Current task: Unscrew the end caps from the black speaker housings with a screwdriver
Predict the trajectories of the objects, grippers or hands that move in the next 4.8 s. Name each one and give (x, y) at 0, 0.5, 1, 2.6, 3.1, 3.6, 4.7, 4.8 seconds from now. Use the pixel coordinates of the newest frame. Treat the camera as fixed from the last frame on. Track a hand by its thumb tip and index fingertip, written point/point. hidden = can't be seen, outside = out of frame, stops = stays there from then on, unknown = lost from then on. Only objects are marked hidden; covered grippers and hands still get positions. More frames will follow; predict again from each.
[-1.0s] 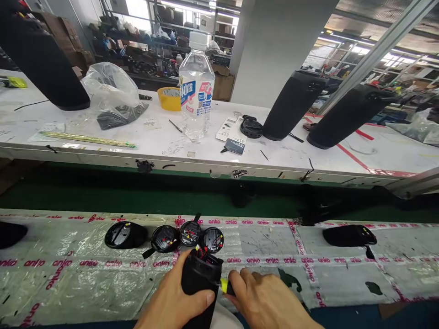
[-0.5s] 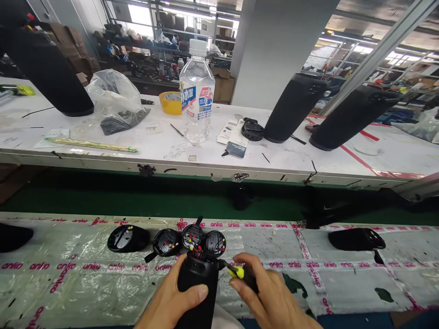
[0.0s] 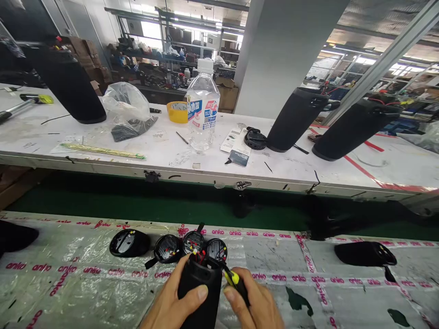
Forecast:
yellow and black hand tool: (237, 281) (232, 302) (233, 306) hidden hidden (221, 303) (217, 303) (217, 306)
black speaker housing: (200, 294) (201, 301) (204, 302) (202, 279) (189, 284) (185, 305) stops
left hand: (205, 281)/(202, 254) (210, 299)/(198, 255) (214, 309)/(210, 263) (185, 257)/(186, 243) (177, 288)/(192, 247) (190, 295)/(186, 252) (196, 307)/(188, 258) (199, 307)/(189, 258)
right hand: (229, 294)/(227, 280) (235, 310)/(234, 298) (237, 310)/(234, 297) unknown

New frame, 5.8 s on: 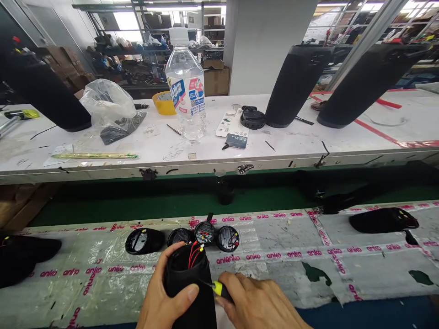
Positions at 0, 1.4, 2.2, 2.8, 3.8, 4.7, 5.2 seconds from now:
yellow and black hand tool: (220, 290) (213, 292) (211, 293) (214, 293) (218, 282) (213, 288) (212, 293)
black speaker housing: (191, 289) (190, 289) (186, 294) (185, 294) (188, 296) (186, 295) (183, 296)
left hand: (197, 279)/(183, 244) (192, 271)/(177, 250) (189, 279)/(179, 247) (194, 280)/(177, 250) (179, 263)/(184, 247) (191, 278)/(177, 247) (190, 279)/(173, 252)
right hand: (221, 297)/(222, 288) (211, 298)/(217, 290) (212, 296)/(217, 290) (224, 295)/(219, 292) (228, 287)/(220, 277) (215, 294)/(212, 281) (215, 296)/(214, 288)

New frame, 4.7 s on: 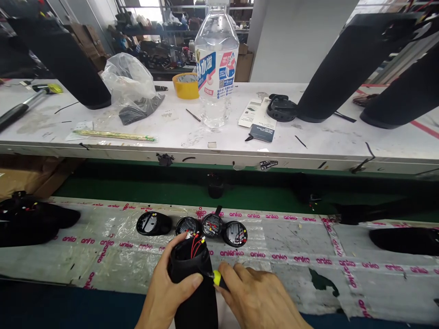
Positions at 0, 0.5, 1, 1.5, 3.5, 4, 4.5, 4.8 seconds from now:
yellow and black hand tool: (219, 280) (218, 284) (214, 285) (238, 265) (266, 246) (251, 270) (250, 274) (248, 275)
black speaker housing: (194, 283) (190, 284) (187, 281) (184, 282) (179, 261) stops
black speaker housing: hidden hidden hidden hidden (219, 259) (215, 266) (211, 275) (212, 275)
left hand: (201, 268)/(186, 235) (199, 268)/(182, 239) (192, 265)/(177, 240) (171, 258)/(171, 239) (204, 251)/(226, 229) unknown
right hand: (220, 286)/(219, 273) (221, 287)/(221, 280) (214, 290)/(217, 286) (230, 265)/(228, 254) (253, 260)/(249, 237) (249, 275)/(250, 268) (248, 278)/(252, 268) (246, 279)/(250, 262)

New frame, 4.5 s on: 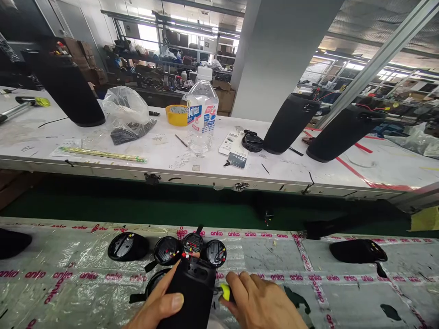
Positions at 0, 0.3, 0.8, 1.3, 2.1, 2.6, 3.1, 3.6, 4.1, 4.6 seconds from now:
yellow and black hand tool: (227, 292) (225, 294) hidden hidden (222, 298) (223, 300) (223, 300) (216, 300) (209, 294) (209, 300)
black speaker housing: (189, 295) (191, 295) (195, 288) (201, 293) (192, 296) (192, 297) (194, 299) (189, 296) (187, 293) (184, 292)
left hand: (176, 289)/(194, 256) (183, 294)/(192, 254) (203, 297)/(191, 249) (197, 286)/(210, 260) (199, 295)/(193, 256) (201, 295)/(192, 255) (203, 298)/(193, 257) (197, 292)/(187, 257) (183, 283)/(184, 255) (186, 278)/(184, 256)

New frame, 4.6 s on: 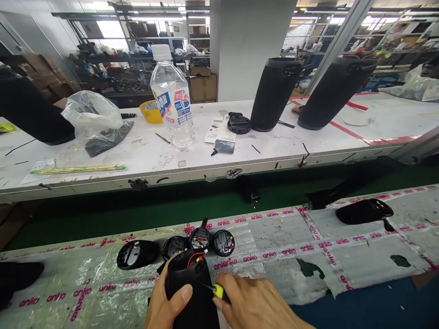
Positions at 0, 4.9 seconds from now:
yellow and black hand tool: (221, 292) (233, 283)
black speaker housing: (192, 292) (147, 284)
right hand: (222, 296)/(220, 289) (237, 289)/(233, 281)

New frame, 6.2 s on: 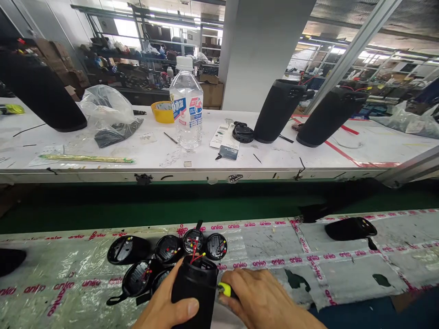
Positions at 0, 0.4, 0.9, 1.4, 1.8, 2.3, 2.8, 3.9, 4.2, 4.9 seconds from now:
yellow and black hand tool: (227, 290) (224, 293) (219, 294) (240, 264) (229, 276) (226, 270) hidden (215, 286) (226, 272) (207, 287)
black speaker housing: (195, 292) (194, 294) (193, 298) (189, 291) (189, 289) (201, 275) (183, 294) (187, 296) (182, 295) (177, 285)
left hand: (195, 297)/(200, 256) (199, 304)/(200, 255) (203, 302)/(195, 258) (184, 284)/(193, 254) (192, 277)/(194, 249) (169, 268)/(175, 241) (170, 280)/(177, 251) (184, 288)/(182, 253) (174, 282)/(179, 255) (184, 273)/(171, 247)
right hand: (226, 295)/(226, 289) (223, 301)/(225, 294) (227, 303)/(227, 300) (231, 265)/(228, 263) (220, 283)/(220, 271) (223, 296)/(209, 258) unknown

